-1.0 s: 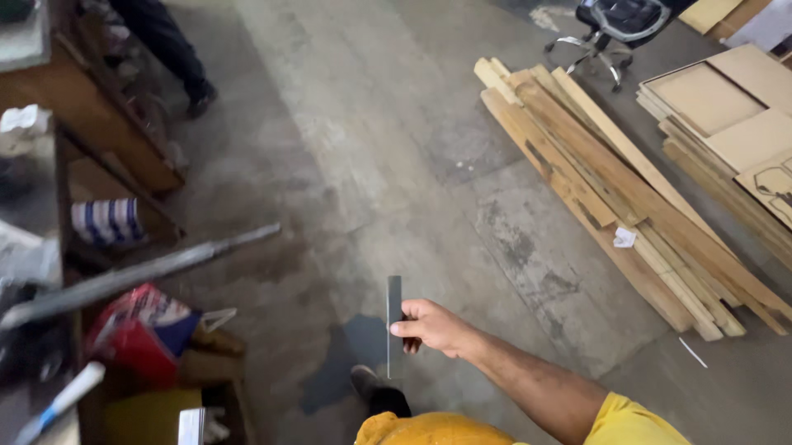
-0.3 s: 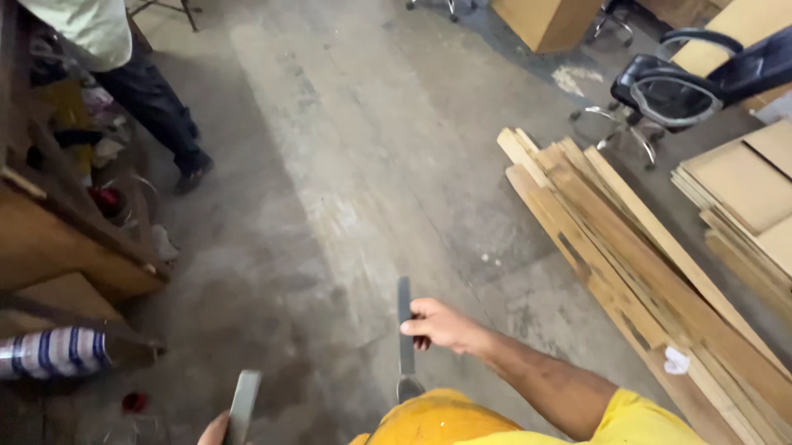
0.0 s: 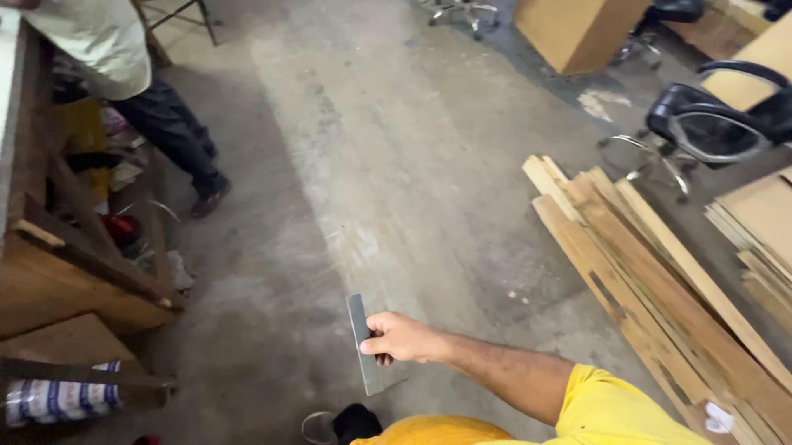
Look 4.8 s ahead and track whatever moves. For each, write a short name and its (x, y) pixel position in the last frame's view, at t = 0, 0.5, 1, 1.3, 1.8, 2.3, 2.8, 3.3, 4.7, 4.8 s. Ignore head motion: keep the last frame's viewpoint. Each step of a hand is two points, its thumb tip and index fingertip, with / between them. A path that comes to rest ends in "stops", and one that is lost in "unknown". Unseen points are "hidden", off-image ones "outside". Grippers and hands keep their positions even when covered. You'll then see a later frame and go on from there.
grey steel strip: (364, 344) (329, 361) (251, 418) (247, 402) (246, 399) (257, 398) (239, 401) (239, 401) hidden hidden
shiny steel strip: (225, 412) outside outside (167, 402) (165, 404) (176, 414) (153, 441) outside hidden hidden
left hand: (239, 408)/(216, 388) outside/(172, 443) outside (171, 421)/(154, 408) (176, 413)/(168, 411) (200, 416)/(166, 419) (167, 437)/(130, 442) outside outside outside
right hand: (364, 343)/(367, 344) (330, 367)/(331, 365) (253, 418)/(240, 403) (241, 407)/(235, 391) (244, 404)/(250, 384) (259, 400)/(267, 382) (274, 414)/(278, 393) (334, 444)/(331, 431) outside outside

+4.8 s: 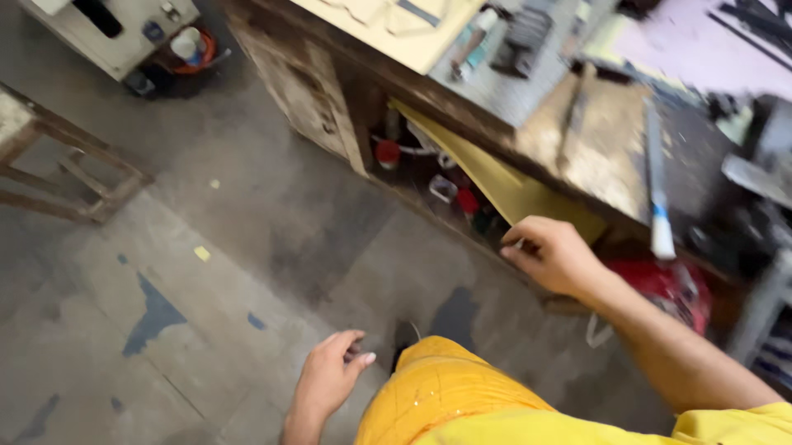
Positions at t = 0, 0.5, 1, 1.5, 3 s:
left hand: (369, 356)/(361, 334) (242, 199)/(237, 185) outside outside outside
right hand: (507, 257)/(508, 244) (347, 187)/(351, 177) (329, 116)/(337, 108) (333, 76)/(339, 71) outside

